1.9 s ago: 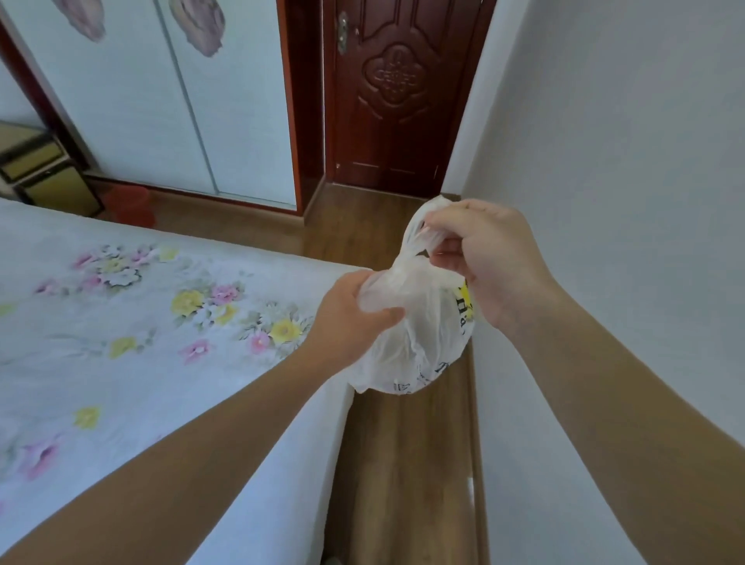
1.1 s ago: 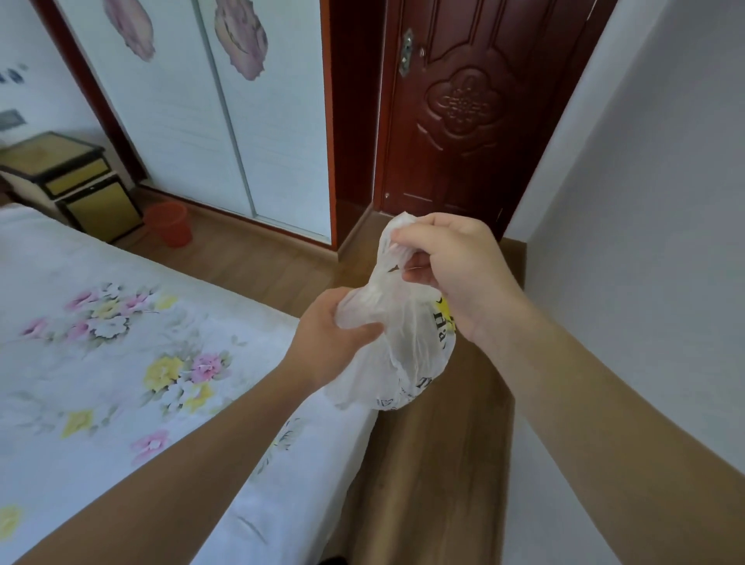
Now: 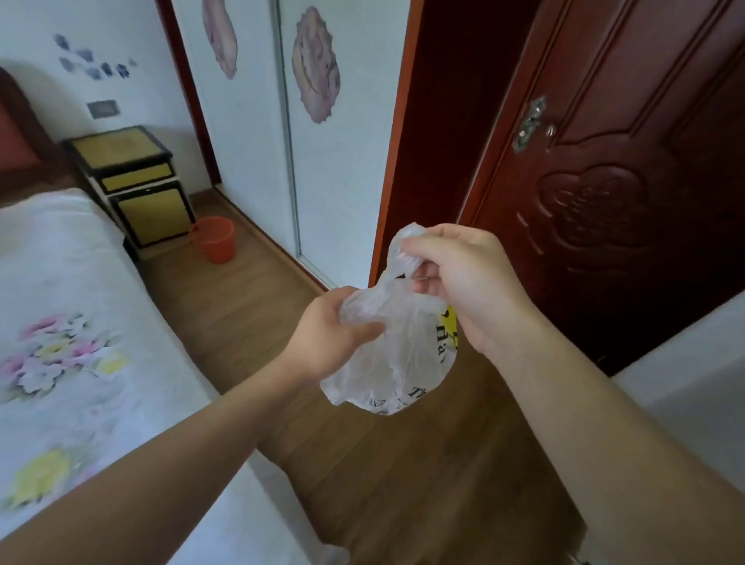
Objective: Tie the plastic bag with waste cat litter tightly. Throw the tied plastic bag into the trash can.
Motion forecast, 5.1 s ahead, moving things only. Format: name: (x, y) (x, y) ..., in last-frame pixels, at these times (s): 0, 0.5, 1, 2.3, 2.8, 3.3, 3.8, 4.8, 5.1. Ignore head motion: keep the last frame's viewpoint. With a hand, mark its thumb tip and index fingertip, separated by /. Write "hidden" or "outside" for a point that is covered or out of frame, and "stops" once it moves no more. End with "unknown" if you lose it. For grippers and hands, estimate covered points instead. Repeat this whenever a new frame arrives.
white plastic bag of waste litter: (396, 347) (326, 281) (255, 217) (161, 143) (178, 153) (201, 197) (209, 227) (213, 231) (213, 231)
left hand: (384, 321)/(381, 308) (315, 240)/(308, 230) (237, 167)/(230, 158) (130, 88)/(125, 82) (153, 109)/(149, 104) (179, 158)/(178, 155) (192, 194)/(191, 192) (175, 162)/(177, 165) (160, 123)/(161, 127)
right hand: (402, 246)/(399, 252) (312, 166)/(318, 170) (226, 101)/(230, 102) (123, 42)/(125, 48) (142, 67)/(143, 71) (179, 125)/(178, 127) (195, 168)/(194, 169) (191, 154)/(194, 156) (174, 119)/(180, 124)

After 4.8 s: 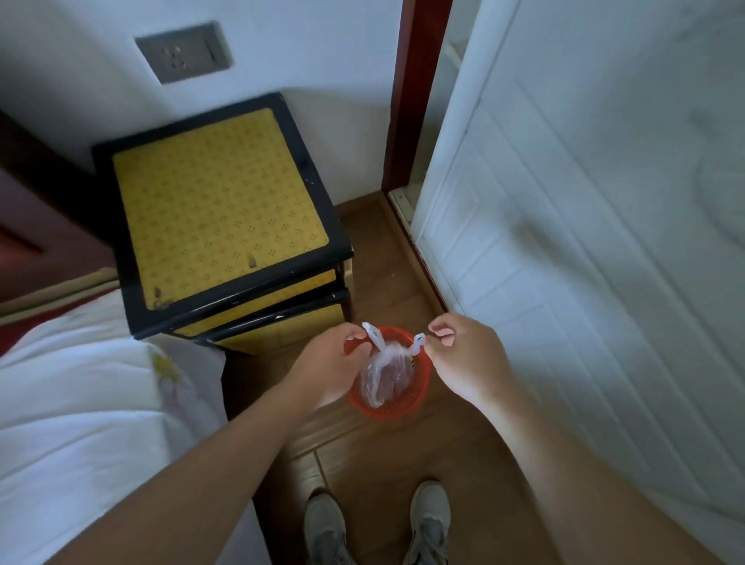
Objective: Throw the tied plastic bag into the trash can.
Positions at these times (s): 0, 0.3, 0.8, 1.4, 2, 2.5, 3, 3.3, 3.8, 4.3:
left hand: (367, 339)/(368, 331) (374, 333)/(366, 302) unknown
right hand: (426, 334)/(426, 326) (445, 324)/(445, 300) unknown

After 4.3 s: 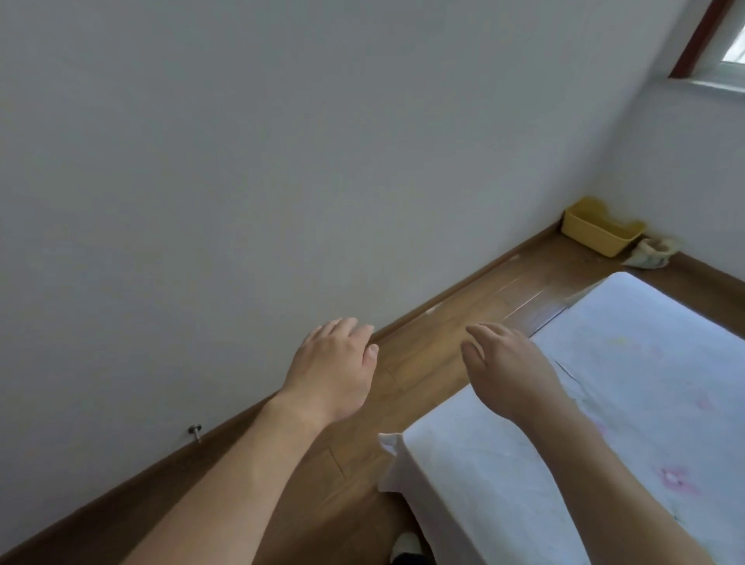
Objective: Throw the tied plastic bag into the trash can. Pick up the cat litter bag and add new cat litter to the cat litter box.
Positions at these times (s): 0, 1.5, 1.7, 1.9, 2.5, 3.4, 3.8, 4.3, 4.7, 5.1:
left hand: (372, 341)/(372, 325) (466, 153)/(473, 157) (486, 144)/(490, 151) (510, 136)/(509, 145) (604, 114)/(607, 119) (667, 89)/(667, 94) (695, 82)/(695, 88) (726, 91)/(723, 97) (712, 114)/(710, 119) (695, 160)/(698, 162)
right hand: (472, 340)/(475, 346) (517, 175)/(519, 187) (539, 165)/(542, 175) (559, 153)/(562, 164) (647, 137)/(648, 147) (702, 99)/(703, 107) (726, 94)/(726, 102) outside (730, 121)/(732, 127) (709, 170)/(710, 176)

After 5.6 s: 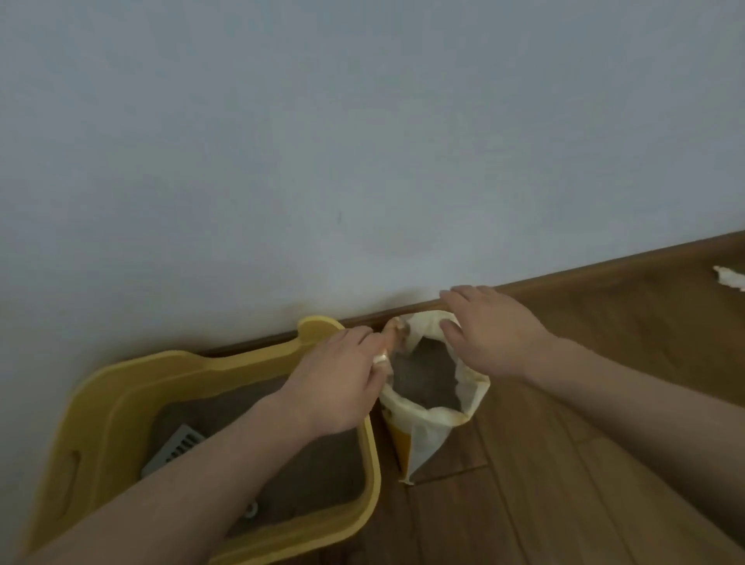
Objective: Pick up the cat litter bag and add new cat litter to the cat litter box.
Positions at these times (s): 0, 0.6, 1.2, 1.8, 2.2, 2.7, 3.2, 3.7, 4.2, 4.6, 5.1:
open cream and orange cat litter bag: (428, 387) (434, 384) (442, 384) (454, 395) (415, 415) (378, 429) (362, 436) (352, 434) (352, 430) stops
left hand: (392, 362)/(396, 328) (429, 423)/(423, 408) (425, 410)/(421, 420) (429, 436)/(432, 430) (383, 466)/(388, 467) (325, 487)/(329, 480) (307, 497)/(309, 489) (294, 500)/(296, 495) (297, 500)/(298, 493) (301, 500)/(303, 491) (307, 498)/(311, 483)
right hand: (442, 317)/(443, 296) (434, 324)/(438, 320) (448, 312)/(455, 317) (454, 287)/(452, 292) (388, 305)/(390, 308) (328, 323)/(336, 327) (284, 356)/(289, 347) (246, 364)/(258, 356) (240, 369)/(249, 365) (240, 373)/(250, 371) (236, 379)/(248, 374)

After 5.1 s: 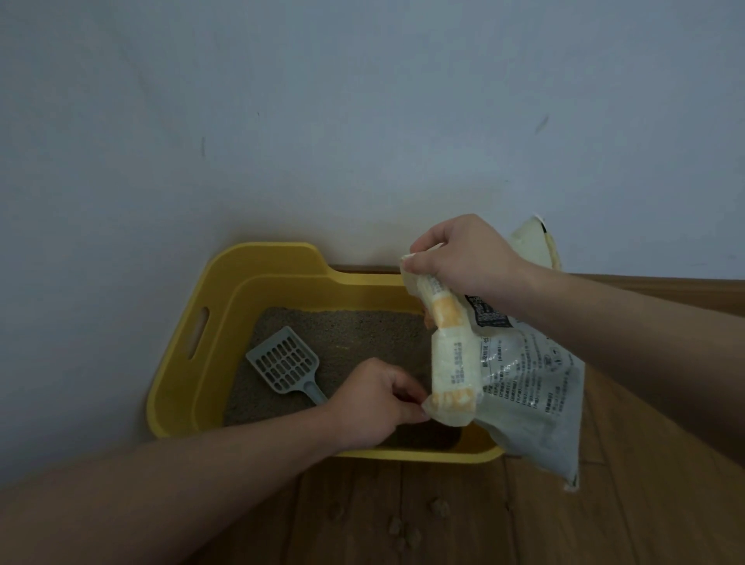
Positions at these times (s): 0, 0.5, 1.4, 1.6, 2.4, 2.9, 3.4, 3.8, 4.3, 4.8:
open cream and orange cat litter bag: (501, 353) (508, 349) (534, 347) (549, 350) (636, 336) (645, 347) (609, 358) (592, 365) stops
left hand: (429, 414)/(433, 402) (432, 409)/(438, 402) (478, 392)/(483, 390) (498, 386)/(503, 387) (579, 355)/(599, 362) (612, 368)/(622, 372) (598, 380)/(600, 385) (583, 375)/(587, 380) (582, 379)/(585, 376) (590, 381)/(589, 365)
right hand: (400, 261)/(412, 260) (418, 247)/(427, 246) (503, 245)/(507, 217) (530, 247)/(528, 226) (674, 227)/(675, 220) (689, 251)/(696, 253) (645, 289)/(652, 288) (618, 305)/(622, 302) (608, 313)/(613, 301) (613, 310)/(620, 296)

